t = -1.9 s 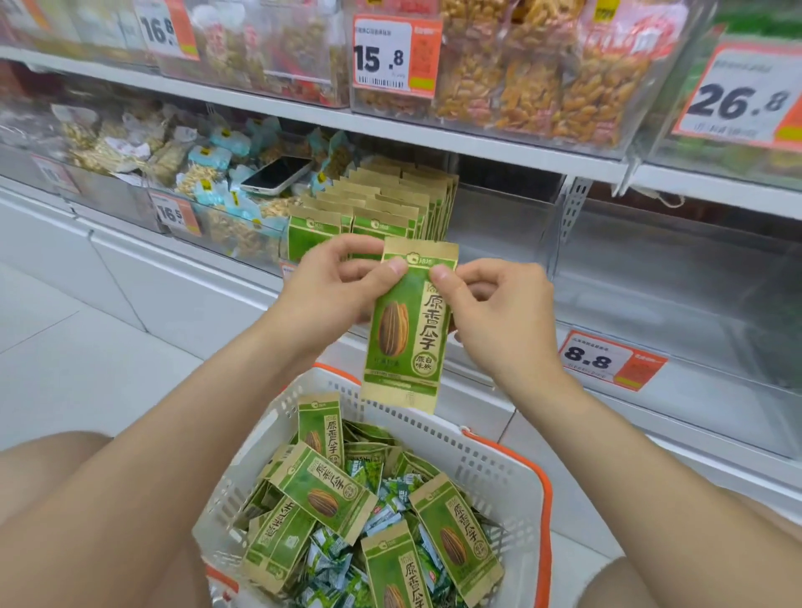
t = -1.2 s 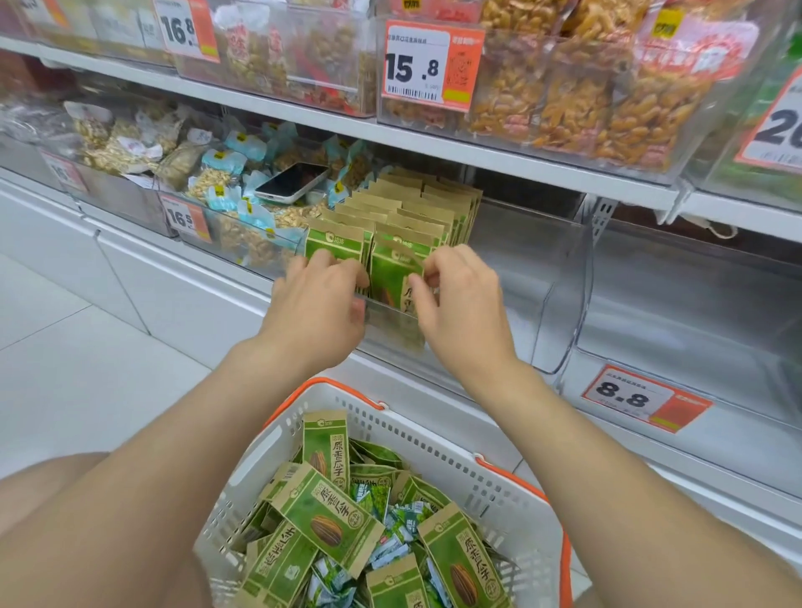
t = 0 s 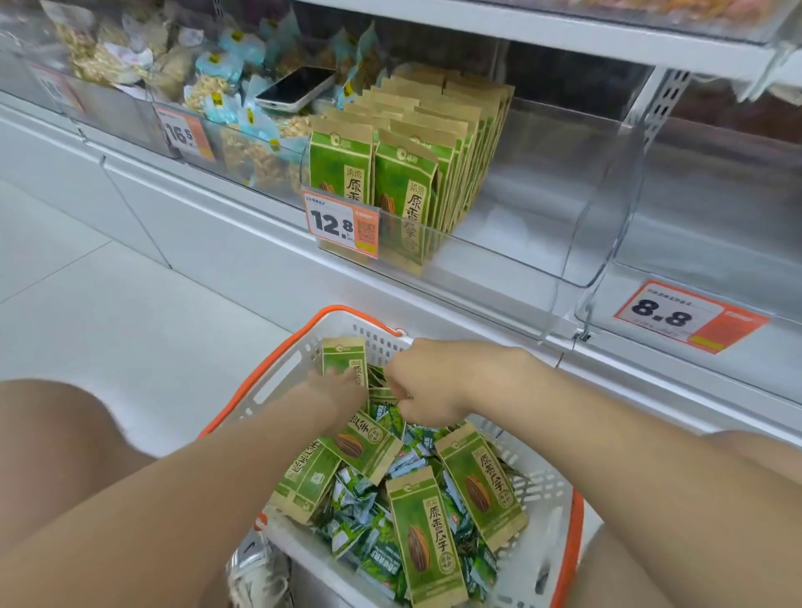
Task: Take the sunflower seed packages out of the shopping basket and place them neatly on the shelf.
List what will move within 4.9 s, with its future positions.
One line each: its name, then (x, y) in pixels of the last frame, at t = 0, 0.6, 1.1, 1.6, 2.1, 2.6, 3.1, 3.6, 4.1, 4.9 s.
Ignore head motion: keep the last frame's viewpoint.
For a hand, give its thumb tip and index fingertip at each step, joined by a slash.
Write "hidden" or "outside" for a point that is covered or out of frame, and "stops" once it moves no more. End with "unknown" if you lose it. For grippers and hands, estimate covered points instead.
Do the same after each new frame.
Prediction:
green sunflower seed package: (358, 443) (397, 421) (439, 283) (461, 170) (403, 195) (405, 202) stops
green sunflower seed package: (345, 366) (345, 366) (345, 366) (345, 366) (345, 366) (345, 366) (345, 366) (352, 384) (384, 369) (496, 166)
left hand: (328, 414)/(353, 394) (383, 407)/(394, 384) (431, 204)/(412, 186) (406, 124)/(423, 151) (360, 207)/(366, 188) (366, 195)/(367, 184) (352, 338)/(343, 344) (341, 361)/(339, 335) (387, 350)/(386, 347) (387, 161)/(391, 174)
right hand: (407, 398)/(416, 400) (413, 388)/(438, 379) (435, 277)/(453, 289) (474, 185)/(472, 168) (413, 207)/(436, 229) (426, 202)/(450, 234) (411, 360)/(419, 354) (426, 376)/(428, 373) (436, 359)/(452, 355) (503, 180)/(515, 167)

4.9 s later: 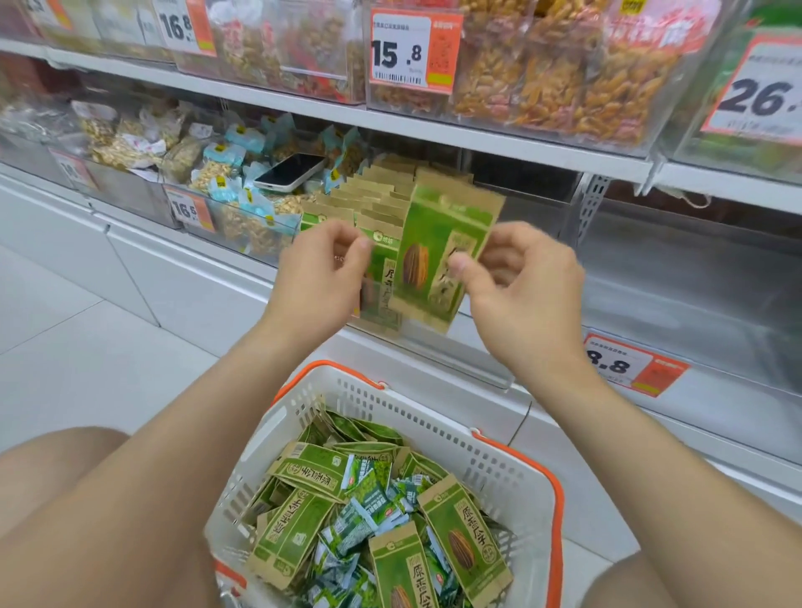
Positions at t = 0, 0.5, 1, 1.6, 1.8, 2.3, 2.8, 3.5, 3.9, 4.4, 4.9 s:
green sunflower seed package: (444, 251) (474, 250) (486, 225) (483, 216) (482, 216) (488, 224) stops
green sunflower seed package: (402, 574) (402, 574) (402, 574) (402, 574) (402, 574) (402, 574) outside (458, 476) (463, 331) (471, 234) (478, 232)
left hand: (365, 239)/(368, 249) (430, 278)/(398, 202) (418, 273)/(402, 200) (426, 276)/(405, 202) (430, 278)/(408, 200) (420, 406)/(405, 398) (388, 577)/(412, 513) (450, 427)/(450, 423) (432, 277)/(427, 275) (419, 274)/(411, 206) (424, 279)/(414, 209)
right hand: (456, 256)/(465, 246) (485, 249)/(510, 224) (488, 227)/(533, 202) (471, 239)/(482, 230) (460, 250)/(463, 251) (457, 371)/(466, 391) (478, 495)/(465, 490) (470, 450)/(477, 419) (465, 289)/(469, 289) (493, 221)/(510, 217) (499, 227)/(511, 216)

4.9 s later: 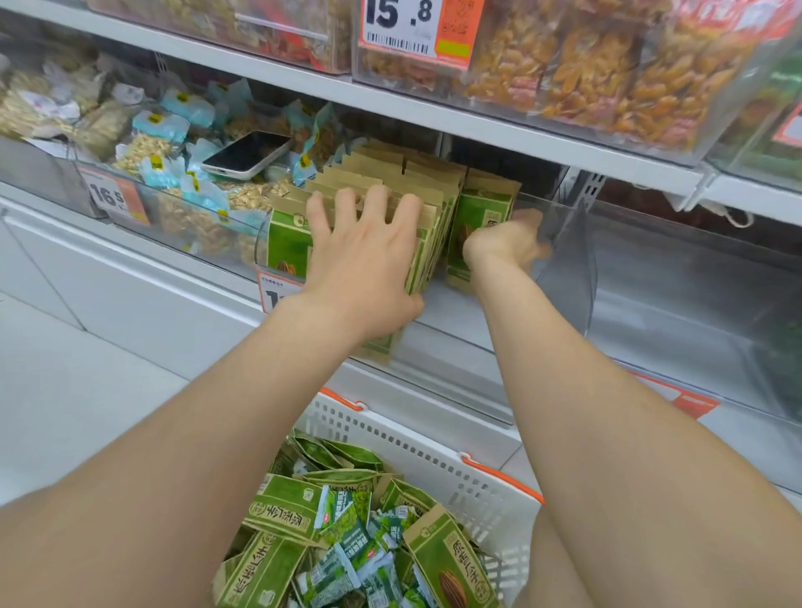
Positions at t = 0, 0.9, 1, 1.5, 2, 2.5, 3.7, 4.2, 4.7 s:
green sunflower seed package: (476, 238) (528, 222) stops
green sunflower seed package: (451, 564) (451, 564) (451, 564) (451, 564) (448, 569) (462, 536) (484, 256) (471, 233) (472, 230)
left hand: (421, 299)/(411, 213) (435, 302)/(425, 218) (433, 296)/(426, 256) (430, 535)/(414, 541) (439, 552)/(427, 519) (460, 486)/(458, 488) (426, 215)/(419, 212) (423, 300)/(402, 217) (426, 299)/(406, 213)
right hand: (500, 233)/(512, 221) (462, 259)/(461, 265) (472, 263)/(452, 267) (520, 531)/(533, 533) (512, 524)/(491, 498) (530, 501)/(535, 513) (526, 223)/(511, 261) (470, 233)/(482, 235) (465, 235)/(486, 240)

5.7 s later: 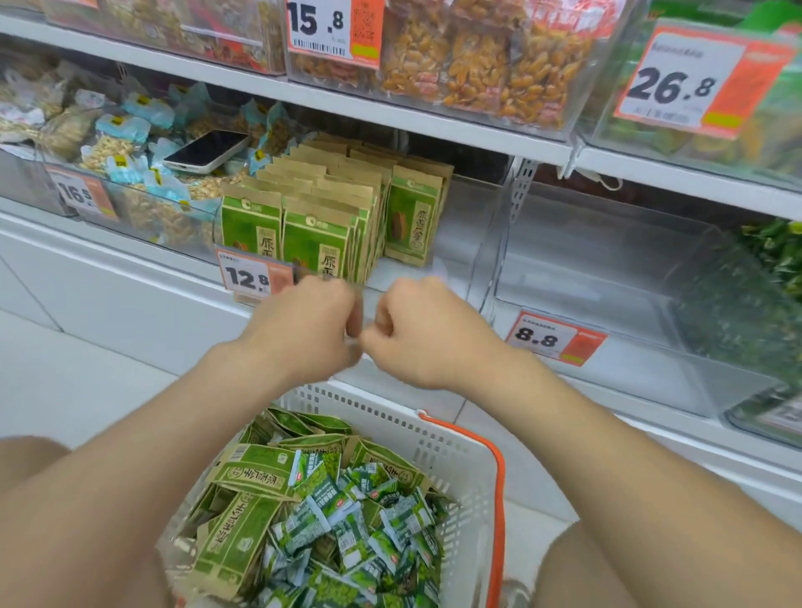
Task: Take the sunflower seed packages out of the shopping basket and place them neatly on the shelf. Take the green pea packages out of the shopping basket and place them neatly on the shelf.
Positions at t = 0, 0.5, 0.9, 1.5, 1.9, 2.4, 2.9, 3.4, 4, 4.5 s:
small green pea packet: hidden hidden hidden (420, 437) (450, 384) (540, 301) (551, 267) (551, 253) (538, 286) (516, 276)
clear plastic shelf bin: (627, 295) (627, 295) (627, 295) (627, 295) (627, 295) (627, 295) (639, 301) (639, 299) (642, 329) (645, 320)
left hand: (355, 347)/(353, 334) (361, 510)/(366, 502) (351, 503)/(383, 477) (401, 420)/(405, 426) (420, 395)/(430, 399) (501, 354)/(491, 364) (509, 316)/(510, 321) (480, 318)/(523, 311) (465, 361)/(499, 356) (513, 301)/(493, 247)
right hand: (371, 327)/(403, 343) (442, 493)/(458, 505) (453, 485)/(462, 498) (442, 445)/(442, 427) (449, 392)/(448, 381) (539, 290)/(545, 283) (559, 262)/(565, 263) (556, 245)/(558, 242) (538, 280)/(550, 276) (531, 265)/(536, 254)

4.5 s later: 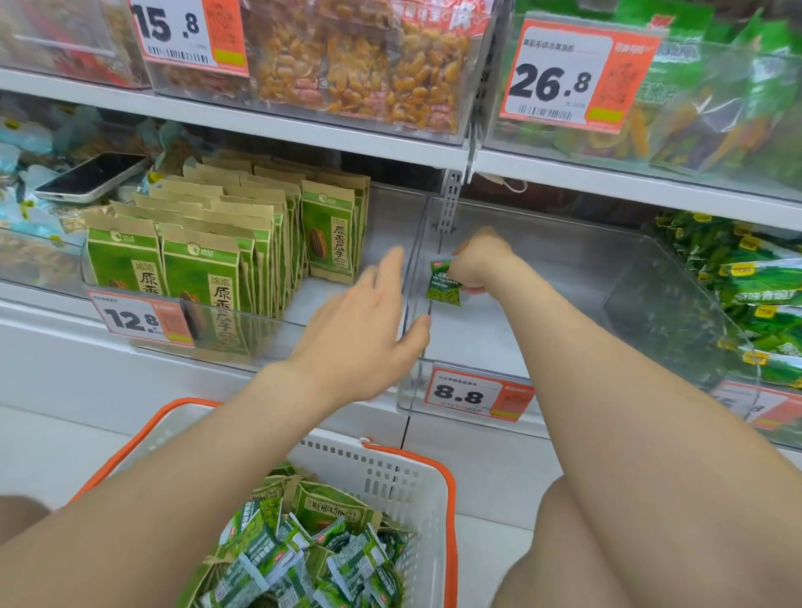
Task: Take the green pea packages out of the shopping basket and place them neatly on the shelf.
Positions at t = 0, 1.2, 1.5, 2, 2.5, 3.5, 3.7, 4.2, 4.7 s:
small green pea packet: hidden hidden hidden hidden (368, 548) (387, 385) (401, 336) (453, 277) (444, 266)
left hand: (424, 314)/(401, 258) (429, 292)/(412, 268) (398, 366)/(371, 389) (322, 563)/(323, 551) (336, 585)/(370, 556) (358, 339)/(352, 401) (347, 290)/(362, 351) (441, 308)/(413, 276) (430, 315)/(413, 281)
right hand: (456, 271)/(463, 258) (463, 278)/(448, 263) (452, 261)/(449, 281) (383, 500)/(396, 505) (378, 517)/(383, 515) (380, 419)/(384, 396) (397, 345)/(404, 356) (448, 278)/(459, 279) (437, 272)/(453, 262)

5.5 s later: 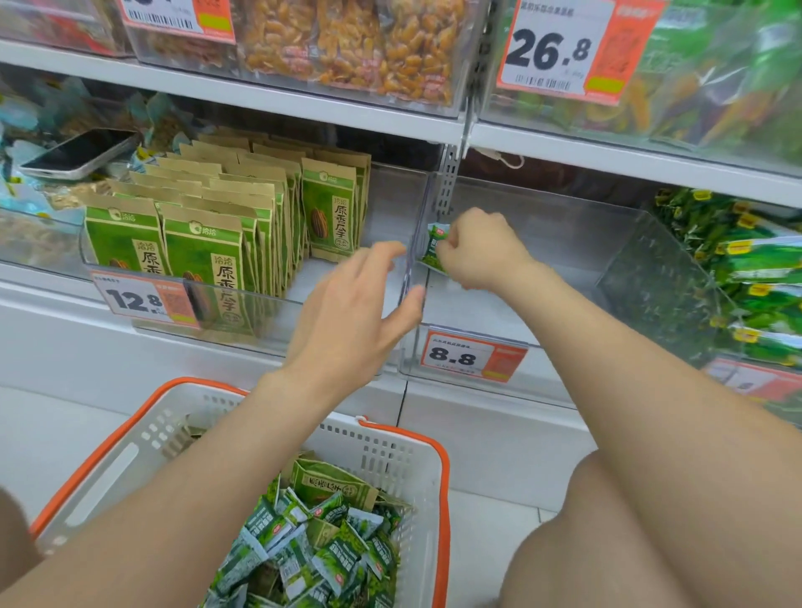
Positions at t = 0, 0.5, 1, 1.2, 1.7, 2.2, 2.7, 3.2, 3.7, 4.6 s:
small green pea packet: hidden hidden hidden (323, 542) (355, 425) (385, 379) (463, 266) (441, 254) stops
left hand: (417, 285)/(400, 254) (356, 495)/(341, 491) (279, 563)/(306, 531) (311, 562)/(309, 523) (359, 394)/(357, 411) (354, 309)/(348, 371) (435, 298)/(404, 272) (414, 290)/(394, 287) (418, 290)/(399, 279) (271, 544)/(282, 490)
right hand: (452, 245)/(460, 260) (388, 450)/(412, 448) (369, 497)/(383, 496) (370, 477)/(383, 489) (360, 434)/(375, 420) (365, 374)/(389, 386) (446, 265)/(473, 275) (439, 261)/(461, 258) (470, 248)/(476, 255) (358, 494)/(369, 504)

